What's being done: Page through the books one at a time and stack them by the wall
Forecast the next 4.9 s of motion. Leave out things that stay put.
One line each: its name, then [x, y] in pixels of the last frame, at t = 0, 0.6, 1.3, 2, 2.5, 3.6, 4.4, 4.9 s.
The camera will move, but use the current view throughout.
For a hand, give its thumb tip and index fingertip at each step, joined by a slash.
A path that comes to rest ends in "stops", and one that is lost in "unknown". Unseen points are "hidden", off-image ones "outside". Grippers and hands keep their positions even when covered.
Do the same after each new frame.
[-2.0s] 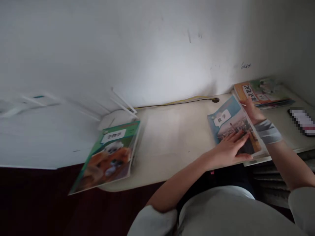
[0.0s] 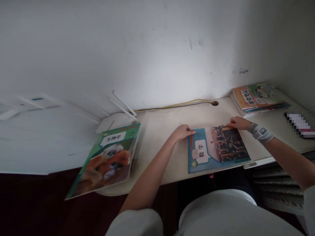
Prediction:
blue math textbook: [218, 147] [220, 151] [219, 145] [218, 145] [217, 145] [212, 127] [215, 126] [213, 136]
left hand: [196, 132]/[189, 134] [196, 128]/[194, 132] [205, 127]/[206, 127] [205, 122]/[204, 118] [219, 168]/[220, 149] [145, 135]/[173, 122] [196, 133]/[190, 131] [191, 142]/[195, 139]
right hand: [227, 125]/[232, 126] [232, 126]/[233, 129] [216, 125]/[216, 125] [218, 122]/[216, 118] [213, 131]/[208, 126] [227, 105]/[232, 115] [231, 127]/[232, 129] [237, 115]/[230, 118]

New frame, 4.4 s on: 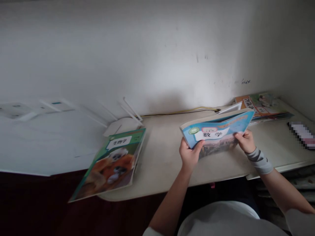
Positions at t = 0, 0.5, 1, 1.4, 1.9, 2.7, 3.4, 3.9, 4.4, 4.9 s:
blue math textbook: [218, 134] [217, 144] [210, 147] [213, 149] [218, 150] [218, 150] [219, 149] [218, 149] [219, 149] [220, 147]
left hand: [200, 141]/[194, 138] [195, 149]/[199, 146] unknown
right hand: [234, 135]/[235, 138] [240, 124]/[233, 126] [236, 123]/[217, 126] [223, 130]/[223, 134] [209, 130]/[210, 131] [220, 154]/[219, 136] [224, 130]/[224, 130] [224, 129]/[225, 131] [223, 127]/[226, 128] [236, 139]/[236, 138]

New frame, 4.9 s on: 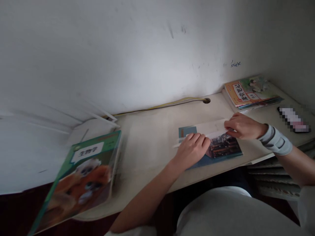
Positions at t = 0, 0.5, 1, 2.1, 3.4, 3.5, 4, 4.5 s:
left hand: [203, 142]/[205, 144] [207, 139]/[203, 131] [190, 133]/[192, 118] unknown
right hand: [227, 134]/[228, 132] [224, 133]/[224, 130] [232, 123]/[225, 110] [217, 119]/[217, 121] [202, 133]/[202, 123] [202, 134]/[201, 123] [219, 128]/[220, 118] [203, 128]/[204, 125]

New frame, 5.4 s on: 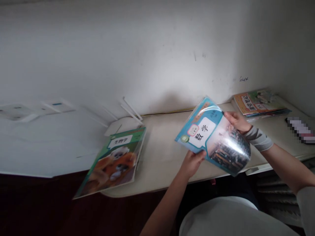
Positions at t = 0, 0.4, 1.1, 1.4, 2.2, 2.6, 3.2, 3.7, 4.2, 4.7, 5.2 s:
blue math textbook: [215, 138] [217, 136] [218, 151] [217, 148] [219, 143] [218, 142] stops
left hand: [204, 152]/[203, 143] [197, 147]/[195, 135] [200, 173]/[202, 172] [199, 165]/[197, 167] [196, 127]/[194, 132] [209, 132]/[208, 123] [201, 131]/[198, 125] [196, 124]/[196, 126] [198, 125]/[194, 129] [195, 125]/[196, 125] [207, 124]/[207, 125]
right hand: [222, 115]/[224, 123] [212, 146]/[220, 142] [244, 162]/[234, 159] [242, 157]/[238, 156] [223, 124]/[226, 127] [215, 126]/[214, 119] [223, 129]/[224, 122] [227, 120]/[228, 121] [225, 120]/[230, 125] [229, 122]/[229, 122] [215, 123]/[216, 124]

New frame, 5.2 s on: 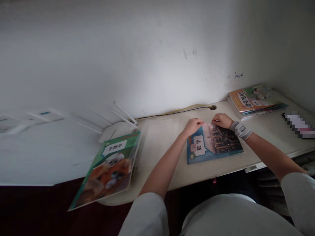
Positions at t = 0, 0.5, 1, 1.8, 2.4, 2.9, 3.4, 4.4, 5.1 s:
blue math textbook: [214, 141] [212, 140] [212, 138] [215, 141] [232, 132] [268, 80] [261, 92] [255, 92] [245, 101]
left hand: [203, 124]/[204, 125] [204, 123]/[200, 128] [198, 123]/[195, 124] [194, 126]/[189, 129] [191, 125]/[186, 125] [229, 73]/[225, 73] [243, 101]/[235, 97] [239, 96]/[231, 90] [165, 161]/[166, 158]
right hand: [212, 122]/[212, 123] [212, 120]/[215, 122] [216, 119]/[219, 116] [229, 119]/[229, 119] [233, 135]/[234, 125] [280, 85]/[279, 85] [266, 93]/[267, 88] [251, 89]/[254, 85] [193, 169]/[188, 154]

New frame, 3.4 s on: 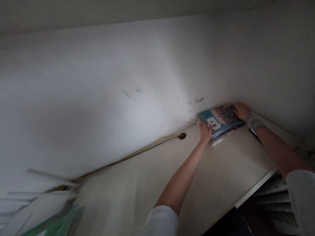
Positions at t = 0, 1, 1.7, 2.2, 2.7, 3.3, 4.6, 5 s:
blue math textbook: [221, 119] [214, 122] [185, 162] stops
green biology textbook with monkeys: [54, 228] [54, 228] [54, 228] [54, 228] [54, 228] [54, 228] outside [55, 231]
clear plastic book cover sheet: hidden hidden outside outside outside [133, 213] [142, 226] [143, 226]
left hand: [212, 125]/[204, 120] [206, 121]/[198, 115] outside unknown
right hand: [233, 111]/[233, 105] [218, 109]/[221, 103] outside/[152, 223] [112, 231]/[124, 204] outside [211, 190]/[198, 180] [212, 200]/[210, 181] [201, 201]/[198, 183]

